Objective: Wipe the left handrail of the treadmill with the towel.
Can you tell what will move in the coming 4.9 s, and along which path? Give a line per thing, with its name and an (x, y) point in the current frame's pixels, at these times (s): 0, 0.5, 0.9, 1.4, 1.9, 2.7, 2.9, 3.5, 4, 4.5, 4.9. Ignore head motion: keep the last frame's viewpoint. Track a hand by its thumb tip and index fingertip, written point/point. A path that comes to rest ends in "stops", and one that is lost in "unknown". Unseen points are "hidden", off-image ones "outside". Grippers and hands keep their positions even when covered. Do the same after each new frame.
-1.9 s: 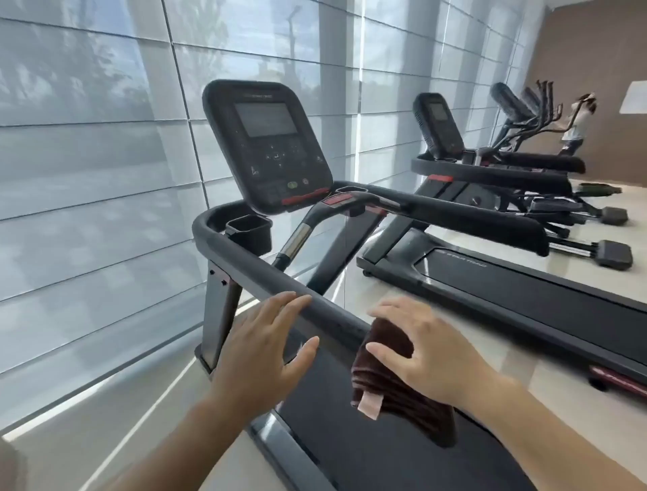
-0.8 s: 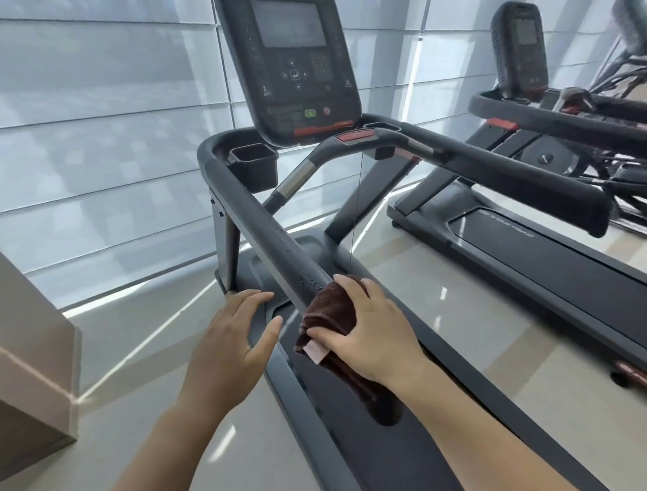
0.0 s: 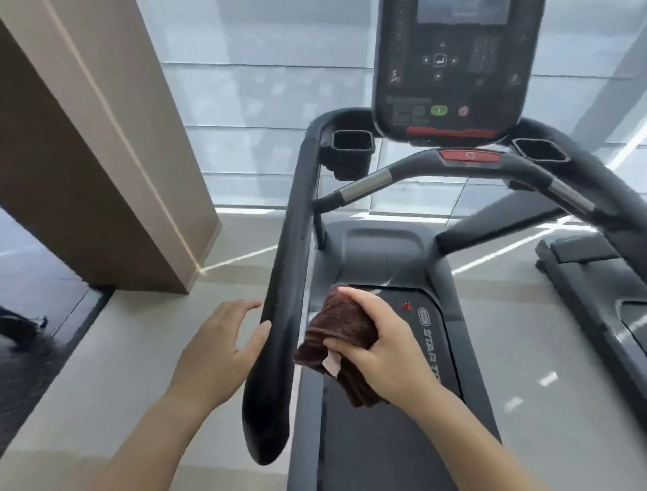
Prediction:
dark brown towel: (341, 339) (265, 300) (270, 284) (281, 257) (280, 250) (282, 234) (286, 225) (296, 184) (304, 174) (296, 180) (296, 179)
left hand: (265, 321)/(263, 299) (247, 356)/(234, 337) (264, 349)/(246, 337) (269, 318)/(253, 318) (261, 311)/(262, 313) (274, 290)/(274, 297) (280, 263)/(282, 268) (287, 227)/(279, 234) (293, 212)/(285, 219) (296, 205)/(291, 213) (296, 205)/(288, 216)
right hand: (325, 345)/(335, 291) (244, 320)/(244, 269) (252, 287)/(253, 260) (254, 267)/(257, 236) (265, 257)/(256, 235) (260, 237)/(262, 212) (269, 229)/(269, 205) (282, 186)/(280, 173) (294, 180)/(282, 164) (285, 181)/(288, 160) (282, 179)/(286, 158)

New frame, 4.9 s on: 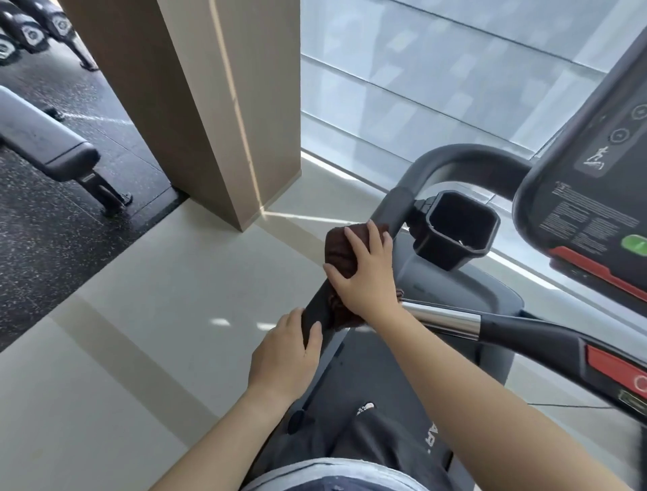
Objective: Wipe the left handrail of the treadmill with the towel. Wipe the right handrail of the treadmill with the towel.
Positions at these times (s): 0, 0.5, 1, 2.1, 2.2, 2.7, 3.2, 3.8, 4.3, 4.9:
dark brown towel: (346, 265) (347, 263) (453, 219) (445, 216) (466, 195) (485, 231) (465, 244) (483, 244) (469, 306) (443, 306)
left hand: (317, 321)/(310, 311) (315, 320)/(311, 310) (377, 247)/(363, 234) (398, 211)/(383, 196) (398, 211)/(383, 196) (397, 212)/(381, 197) (397, 212)/(380, 199) (395, 223)/(378, 204) (371, 260)/(356, 234) (370, 258)/(355, 232)
right hand: (326, 260)/(349, 225) (334, 262)/(351, 231) (445, 213)/(463, 183) (439, 214)/(449, 187) (461, 195)/(477, 170) (481, 222)/(493, 202) (460, 239)/(478, 222) (477, 244)/(495, 216) (430, 306)/(451, 291) (417, 313)/(435, 294)

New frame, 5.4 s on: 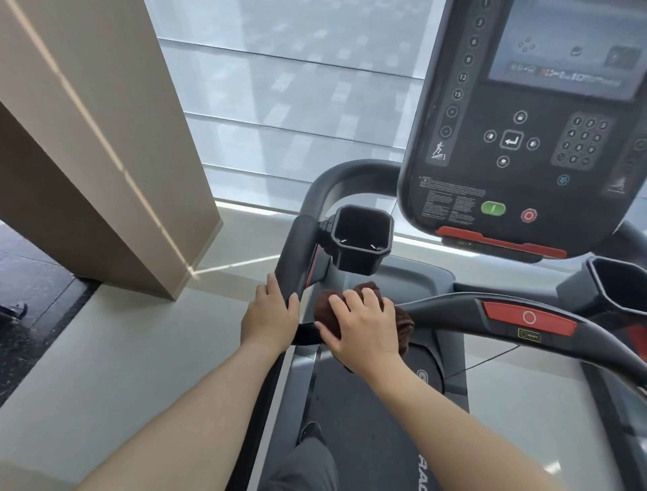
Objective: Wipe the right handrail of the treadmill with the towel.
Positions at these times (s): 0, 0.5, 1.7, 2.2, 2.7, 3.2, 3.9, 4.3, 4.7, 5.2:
dark brown towel: (354, 314) (349, 316) (509, 309) (514, 311) (533, 317) (594, 338) (639, 361) outside outside outside
left hand: (292, 293)/(271, 275) (290, 291)/(270, 273) (405, 291)/(405, 283) (466, 295)/(460, 299) (465, 294)/(457, 304) (519, 293)/(497, 308) (578, 310)/(555, 325) (579, 308)/(551, 319) (628, 323)/(607, 343) (626, 331)/(609, 347)
right hand: (321, 322)/(338, 306) (325, 328)/(339, 305) (502, 301)/(517, 291) (495, 308)/(515, 293) (523, 309)/(541, 296) (595, 328)/(611, 317) (634, 352)/(645, 338) outside outside outside

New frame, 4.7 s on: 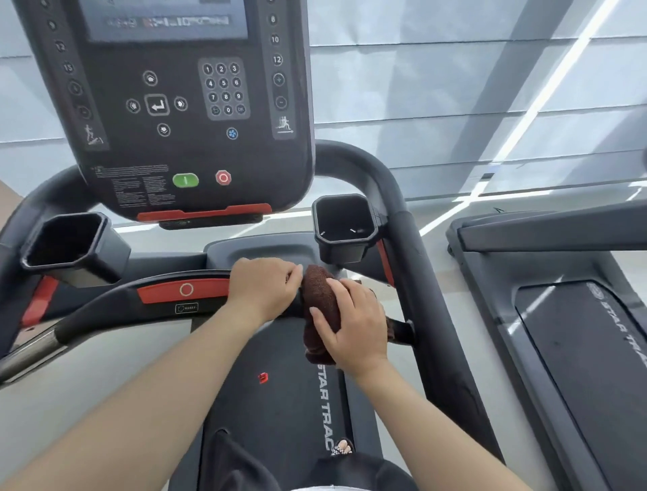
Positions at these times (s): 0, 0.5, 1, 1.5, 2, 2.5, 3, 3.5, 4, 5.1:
dark brown towel: (320, 309) (331, 310) (354, 314) (343, 265) (313, 231) (317, 220) (341, 188) (337, 187) (314, 208) (349, 225)
left hand: (296, 262)/(283, 286) (295, 270)/(280, 291) (294, 270)/(279, 291) (292, 229)/(286, 241) (270, 233)/(287, 203) (274, 214)/(287, 179) (265, 127)/(279, 94) stops
right hand: (315, 306)/(330, 284) (324, 307)/(338, 286) (352, 311)/(362, 291) (342, 252)/(350, 239) (309, 237)/(324, 221) (315, 213)/(328, 204) (333, 182)/(346, 178) (335, 182)/(346, 174) (308, 204)/(325, 198) (353, 221)/(366, 215)

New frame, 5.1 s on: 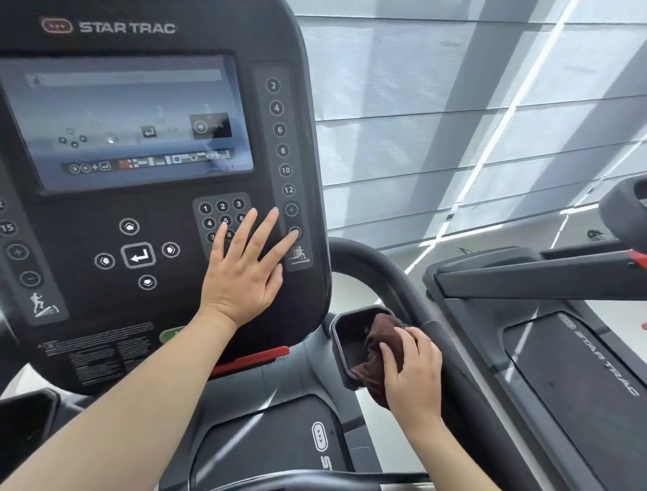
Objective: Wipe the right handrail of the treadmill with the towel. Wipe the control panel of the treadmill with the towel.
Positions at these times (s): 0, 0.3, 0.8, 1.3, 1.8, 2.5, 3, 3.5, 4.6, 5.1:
dark brown towel: (380, 352) (381, 358) (475, 403) (465, 397) (444, 364) (495, 434) (503, 448) outside (522, 486) outside
left hand: (277, 260)/(292, 226) (276, 260)/(291, 226) (397, 347)/(408, 322) (404, 369)/(407, 337) (404, 368)/(409, 334) (404, 371)/(411, 338) (400, 366)/(403, 338) (499, 433)/(495, 419) (466, 471)/(460, 430) outside
right hand: (385, 348)/(395, 336) (385, 356)/(392, 342) (477, 386)/(494, 376) (450, 387)/(472, 364) (435, 355)/(452, 332) (487, 419)/(502, 393) (496, 425)/(518, 409) outside (512, 464)/(533, 447) outside

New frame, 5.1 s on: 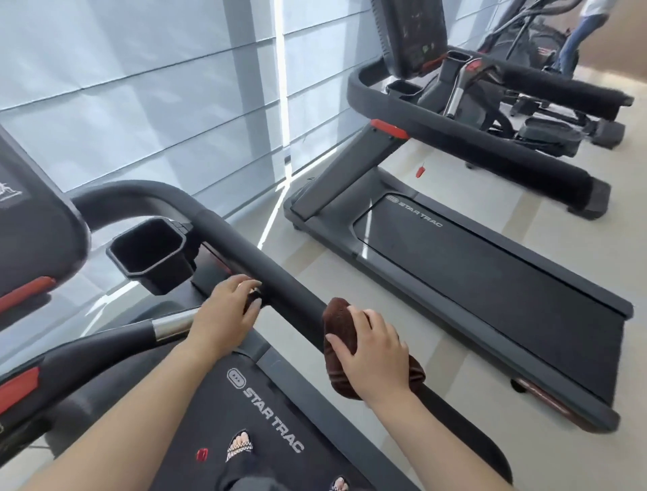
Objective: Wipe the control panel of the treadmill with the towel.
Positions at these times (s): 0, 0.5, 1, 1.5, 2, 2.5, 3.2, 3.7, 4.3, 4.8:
dark brown towel: (345, 342) (402, 382) (439, 409) (417, 398) (456, 426) (457, 428) (426, 411) (452, 439) outside hidden
left hand: (257, 300)/(258, 285) (345, 308)/(345, 321) (374, 326)/(356, 340) (375, 332)/(357, 342) (384, 337)/(362, 346) (395, 346)/(369, 351) (394, 346)/(371, 352) (393, 344)/(385, 356) outside unknown
right hand: (331, 334)/(350, 310) (391, 352)/(408, 346) (430, 388)/(453, 386) (400, 361)/(427, 369) (466, 410)/(497, 429) (470, 412)/(514, 436) (423, 373)/(446, 381) (442, 421)/(478, 422) outside unknown

